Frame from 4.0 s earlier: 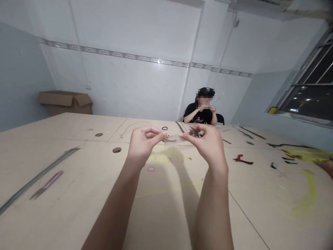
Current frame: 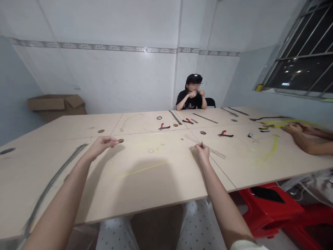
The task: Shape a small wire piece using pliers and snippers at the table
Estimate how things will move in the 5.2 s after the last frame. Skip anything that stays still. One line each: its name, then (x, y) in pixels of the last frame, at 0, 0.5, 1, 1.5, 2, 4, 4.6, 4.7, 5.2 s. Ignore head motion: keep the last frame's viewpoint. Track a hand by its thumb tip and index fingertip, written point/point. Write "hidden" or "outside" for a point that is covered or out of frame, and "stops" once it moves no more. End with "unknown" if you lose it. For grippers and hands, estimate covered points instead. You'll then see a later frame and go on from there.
pink thread snippers: hidden (196, 151) (192, 151) (205, 148) (189, 143) hidden (169, 141) (168, 143) (167, 144)
left hand: (120, 143)/(119, 144) (117, 168)/(111, 172) (135, 166)/(134, 162) (137, 166)/(135, 161) (140, 169)/(139, 161) (133, 161)/(132, 163) (157, 150)/(159, 150) (159, 154)/(160, 153) (158, 156)/(158, 154)

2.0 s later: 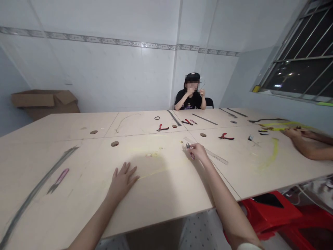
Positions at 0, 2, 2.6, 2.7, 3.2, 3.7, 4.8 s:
pink thread snippers: (190, 147) hidden (168, 145) (167, 147) (166, 147) (173, 140) (155, 130)
left hand: (137, 176)/(136, 167) (130, 168)/(128, 170) (156, 156)/(158, 155) (158, 159)/(159, 158) (157, 161)/(157, 159) (156, 160)/(154, 154) (146, 126)/(146, 128)

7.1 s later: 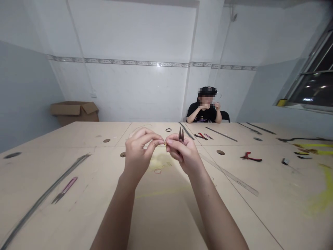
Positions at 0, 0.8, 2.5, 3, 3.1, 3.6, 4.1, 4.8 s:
clear plastic ruler: (227, 174) (227, 174) (227, 174) (227, 174) (227, 174) (229, 173) (218, 153) (184, 138)
pink thread snippers: (181, 137) (178, 144) (183, 139) (213, 143) (216, 149) (213, 156) (212, 147) (198, 141)
small wire piece: (165, 143) (164, 149) (168, 135) (163, 137) (163, 136) (162, 136) (160, 137) (162, 142)
left hand: (162, 138)/(163, 143) (158, 143)/(164, 151) (166, 136)/(165, 138) (164, 136)/(161, 136) (164, 135)/(161, 135) (162, 134)/(158, 135) (160, 135)/(157, 136) (162, 138)/(159, 140)
right hand: (167, 140)/(166, 144) (164, 149)/(165, 152) (167, 136)/(168, 140) (209, 141)/(208, 145) (213, 148)/(215, 149) (211, 159)/(214, 160) (208, 147)/(210, 149) (181, 139)/(192, 140)

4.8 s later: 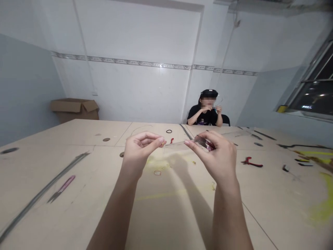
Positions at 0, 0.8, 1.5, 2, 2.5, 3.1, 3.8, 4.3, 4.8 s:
clear plastic ruler: (203, 141) (203, 141) (206, 142) (216, 140) (224, 138) (224, 139) (223, 139) (221, 139) (219, 140)
small wire piece: (165, 143) (169, 143) (170, 143) (172, 142) (171, 141) (171, 141) stops
left hand: (166, 139)/(163, 140) (168, 139)/(167, 141) (171, 140)/(170, 143) (172, 140)/(170, 142) (172, 140)/(169, 142) (171, 139)/(168, 141) (170, 139)/(167, 141) stops

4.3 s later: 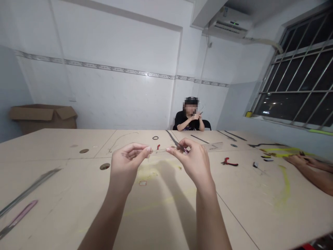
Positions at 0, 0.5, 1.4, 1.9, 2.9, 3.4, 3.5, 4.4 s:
clear plastic ruler: (188, 148) (187, 149) (209, 173) (218, 183) stops
pink thread snippers: (182, 148) (181, 148) (198, 152) (204, 153) (163, 156) (169, 155) (168, 155) (180, 148)
small wire piece: (152, 150) (151, 150) (141, 145) (147, 146) (150, 155) (152, 152) (151, 153) (160, 145)
left hand: (153, 148)/(149, 150) (151, 148)/(148, 150) (141, 144)/(138, 145) (148, 147)/(145, 148) (151, 153)/(149, 157) (150, 152)/(148, 156) (151, 153)/(149, 155) (157, 160)/(158, 169)

